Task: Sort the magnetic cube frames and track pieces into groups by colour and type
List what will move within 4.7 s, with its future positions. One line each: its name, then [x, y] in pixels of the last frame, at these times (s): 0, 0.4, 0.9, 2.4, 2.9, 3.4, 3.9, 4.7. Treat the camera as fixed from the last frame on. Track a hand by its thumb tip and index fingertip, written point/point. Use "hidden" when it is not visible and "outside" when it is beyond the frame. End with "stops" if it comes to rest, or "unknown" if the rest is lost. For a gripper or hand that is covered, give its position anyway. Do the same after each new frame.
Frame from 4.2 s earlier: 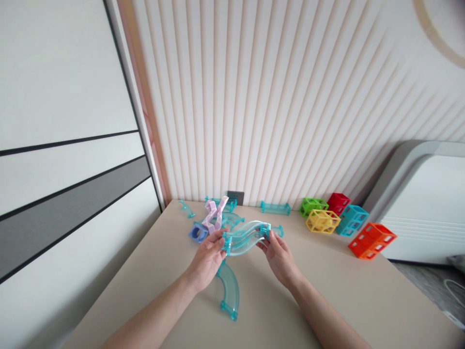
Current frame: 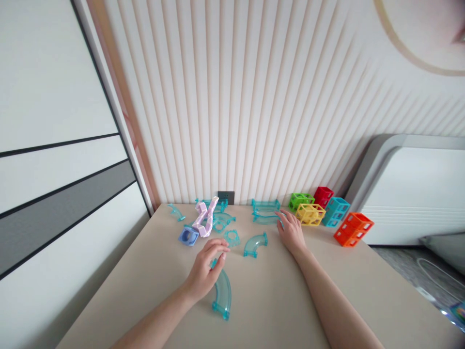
straight translucent teal track: [211, 205] [211, 205] [211, 205] [212, 202] [220, 206] [232, 202] [239, 201] [241, 204]
left hand: [223, 254]/[230, 254] [225, 257]/[231, 257] [226, 259]/[233, 261] [221, 254]/[227, 251] [219, 252]/[225, 245] stops
right hand: [280, 221]/[275, 213] [279, 223]/[273, 213] [255, 236]/[250, 232] [220, 207]/[222, 201] [231, 204]/[229, 201] [242, 202]/[245, 204] [253, 201]/[255, 202] [258, 208]/[260, 208]

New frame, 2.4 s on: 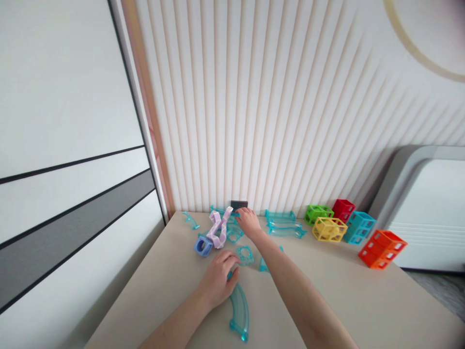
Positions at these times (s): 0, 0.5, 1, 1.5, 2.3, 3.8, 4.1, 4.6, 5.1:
straight translucent teal track: [226, 212] [235, 216] [248, 213] [256, 212] [259, 217] [249, 236] [246, 239] [241, 258] [236, 261]
left hand: [237, 268]/[243, 265] [234, 265]/[240, 258] [235, 265]/[240, 258] [235, 265]/[240, 257] [235, 265]/[240, 256] [228, 247]/[230, 245] [227, 251]/[228, 245] [229, 249]/[229, 245] [231, 250]/[229, 249]
right hand: [234, 217]/[235, 211] [245, 215]/[242, 211] [257, 213]/[259, 215] [269, 213]/[271, 214] [275, 220]/[276, 220] [263, 236]/[263, 238] [261, 237]/[262, 237] [260, 262]/[259, 260] [250, 288]/[247, 277]

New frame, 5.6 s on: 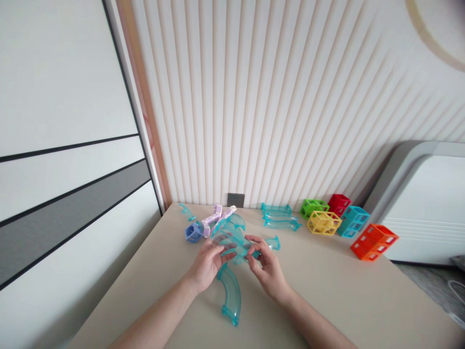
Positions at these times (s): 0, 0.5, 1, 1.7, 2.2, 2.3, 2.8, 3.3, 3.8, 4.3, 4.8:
straight translucent teal track: [235, 244] [239, 240] [240, 241] [241, 242] [241, 241] [240, 239] [236, 231] [239, 231] stops
left hand: [226, 245]/[226, 236] [222, 236]/[223, 224] [224, 239]/[225, 228] [222, 237]/[222, 226] [221, 236]/[222, 227] [219, 234]/[220, 226] stops
right hand: [249, 254]/[248, 257] [258, 248]/[253, 249] [259, 249]/[253, 248] [260, 249]/[254, 246] [258, 251]/[254, 241] [258, 248]/[255, 235] [259, 242]/[257, 226] [261, 240]/[256, 228] stops

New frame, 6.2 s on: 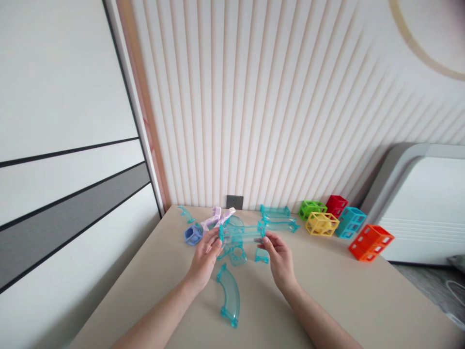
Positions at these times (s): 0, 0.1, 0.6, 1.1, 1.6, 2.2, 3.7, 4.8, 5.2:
straight translucent teal track: [242, 233] [242, 233] [242, 233] [242, 233] [242, 232] [242, 232] [273, 202] [275, 205] [275, 206]
left hand: [219, 240]/[220, 230] [219, 240]/[219, 230] [218, 239]/[218, 229] [219, 239]/[218, 230] [218, 239]/[218, 228] [218, 239]/[218, 230] [261, 202]/[258, 198] unknown
right hand: [264, 237]/[263, 233] [265, 238]/[263, 233] [265, 237]/[265, 231] [265, 238]/[265, 231] [264, 238]/[264, 232] [264, 239]/[262, 236] [291, 203]/[289, 205] [290, 207]/[288, 208] [291, 209]/[289, 208]

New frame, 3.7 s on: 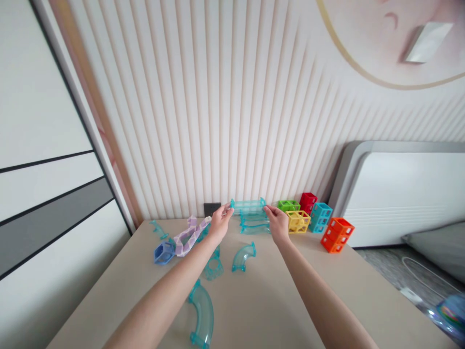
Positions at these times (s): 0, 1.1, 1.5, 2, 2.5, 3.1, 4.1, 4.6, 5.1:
curved translucent teal track: [204, 312] [204, 312] [204, 312] [204, 312] [204, 312] [204, 312] [204, 312] [204, 312] [209, 323]
right hand: [264, 206]/[264, 207] [267, 209]/[265, 209] [268, 210]/[266, 210] [265, 210]/[267, 207] [266, 210]/[268, 208] [249, 224]/[241, 222] [211, 277]/[205, 263] [243, 253]/[237, 244] [250, 254]/[243, 248]

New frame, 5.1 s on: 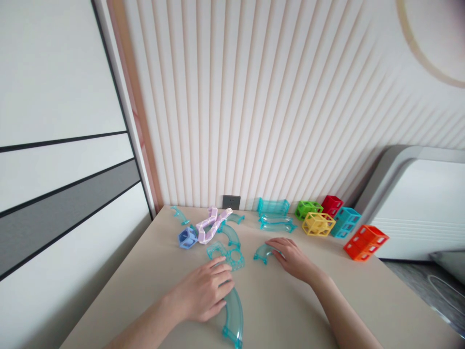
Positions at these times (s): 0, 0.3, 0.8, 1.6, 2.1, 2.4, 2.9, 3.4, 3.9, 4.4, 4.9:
curved translucent teal track: [234, 312] [235, 311] [243, 282] [238, 283] [238, 283] [237, 280] stops
curved translucent teal track: [265, 250] [266, 249] [258, 251] [240, 273] [238, 276] [237, 273] stops
left hand: [227, 304]/[235, 289] [223, 295]/[236, 288] [233, 312]/[234, 269] [227, 289]/[233, 268] [233, 300]/[227, 279] [230, 291]/[229, 274] [227, 285]/[223, 271] [226, 284]/[219, 273] stops
right hand: [272, 251]/[264, 244] [272, 252]/[265, 243] [264, 255]/[258, 244] [247, 282]/[240, 266] [244, 290]/[237, 265] [244, 286]/[238, 267] [245, 286]/[240, 265] [245, 289]/[241, 265] [246, 286]/[243, 261] [253, 251]/[241, 239] [245, 250]/[238, 241]

